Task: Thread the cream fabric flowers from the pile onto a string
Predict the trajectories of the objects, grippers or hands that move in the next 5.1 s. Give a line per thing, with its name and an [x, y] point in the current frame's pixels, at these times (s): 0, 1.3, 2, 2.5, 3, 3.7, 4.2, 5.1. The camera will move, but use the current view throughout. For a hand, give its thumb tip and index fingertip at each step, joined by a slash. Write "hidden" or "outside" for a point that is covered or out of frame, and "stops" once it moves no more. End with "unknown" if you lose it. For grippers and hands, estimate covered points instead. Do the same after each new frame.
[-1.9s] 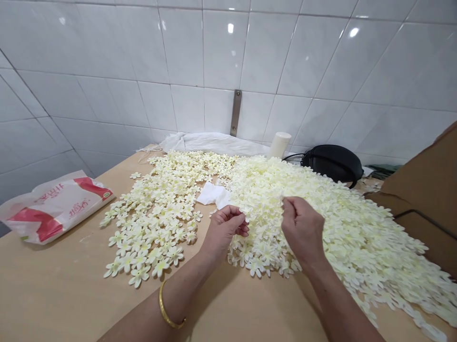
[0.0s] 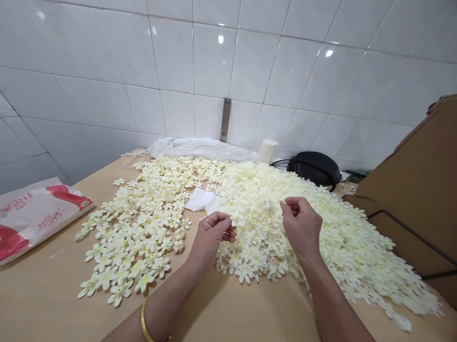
right hand: [279, 203]/[280, 206] [245, 226]/[235, 224] [243, 225]/[233, 223] [245, 222]/[239, 222] [239, 227]/[232, 230] [238, 228]/[229, 230] [240, 226]/[234, 232] [270, 209]/[268, 207]

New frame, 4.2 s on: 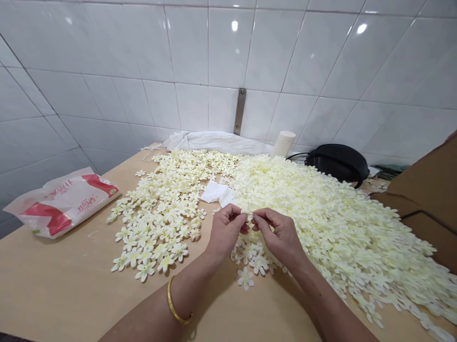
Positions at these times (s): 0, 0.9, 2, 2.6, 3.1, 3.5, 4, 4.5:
right hand: [257, 218]/[250, 223] [289, 203]/[286, 201] [269, 212]/[267, 217] [260, 217]/[255, 223] [274, 209]/[269, 214] [260, 217]/[252, 221] [262, 217]/[257, 225] [269, 209]/[267, 215]

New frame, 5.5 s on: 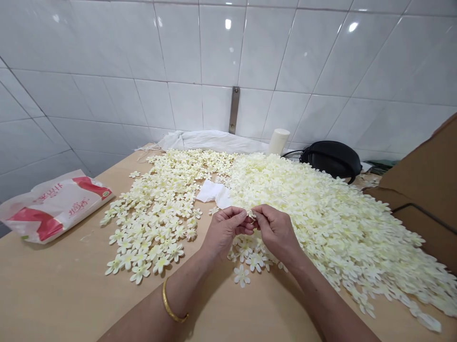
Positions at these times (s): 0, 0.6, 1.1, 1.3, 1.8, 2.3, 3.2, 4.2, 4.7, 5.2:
right hand: [256, 213]/[250, 220] [264, 207]/[259, 209] [257, 213]/[250, 220] [257, 214]/[251, 221] [271, 205]/[267, 207] [256, 214]/[250, 221] [254, 215]/[249, 224] [258, 211]/[250, 209] [253, 212]/[246, 217] [268, 204]/[265, 210]

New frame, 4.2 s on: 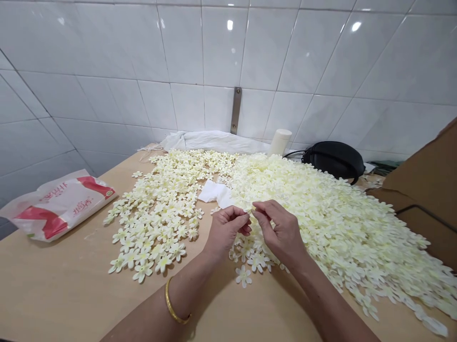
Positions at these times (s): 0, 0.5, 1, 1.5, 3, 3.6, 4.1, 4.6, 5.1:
right hand: [260, 211]/[252, 209] [255, 213]/[248, 217] [270, 205]/[267, 211] [257, 214]/[245, 212] [253, 219]/[242, 221] [252, 218]/[240, 217] stops

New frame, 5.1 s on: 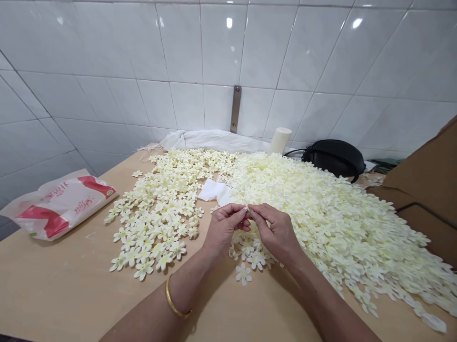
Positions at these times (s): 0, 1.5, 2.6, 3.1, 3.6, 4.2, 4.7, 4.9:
stack of cream fabric flowers: [247, 209] [249, 212] [271, 179] hidden hidden hidden hidden hidden
stack of cream fabric flowers: hidden hidden hidden hidden [162, 256] [188, 227] [243, 204] [246, 205]
left hand: [249, 211]/[249, 211] [252, 215]/[252, 218] [265, 185]/[268, 180] [199, 187]/[200, 192] [152, 258]/[162, 258] [193, 225]/[193, 228] [241, 204]/[237, 212] [247, 203]/[242, 208]
right hand: [253, 213]/[242, 213] [254, 214]/[243, 216] [295, 184]/[296, 181] [259, 219]/[255, 226] [193, 232]/[194, 236] [194, 233]/[194, 220] [244, 204]/[242, 206] [251, 202]/[245, 204]

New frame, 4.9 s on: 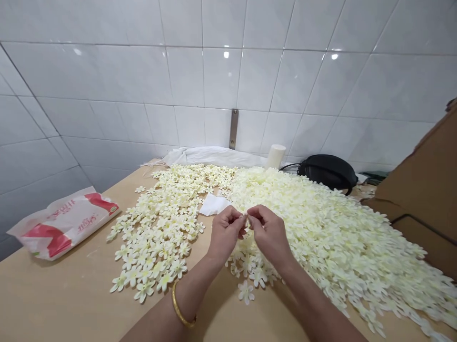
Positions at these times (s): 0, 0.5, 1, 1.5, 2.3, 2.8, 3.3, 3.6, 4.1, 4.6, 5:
left hand: [247, 217]/[243, 223] [239, 224]/[240, 230] [244, 217]/[242, 223] [245, 215]/[238, 220] [241, 214]/[243, 224] [240, 211]/[242, 224] [245, 215]/[242, 223] [240, 210]/[240, 223] [245, 217]/[244, 221] stops
right hand: [252, 217]/[246, 218] [248, 221]/[241, 225] [249, 221]/[243, 221] [251, 220]/[242, 219] [249, 222]/[239, 221] [250, 220]/[245, 224] [260, 214]/[257, 212] [247, 222]/[241, 224] [252, 222]/[243, 223] [253, 216]/[247, 221] [250, 219]/[243, 220]

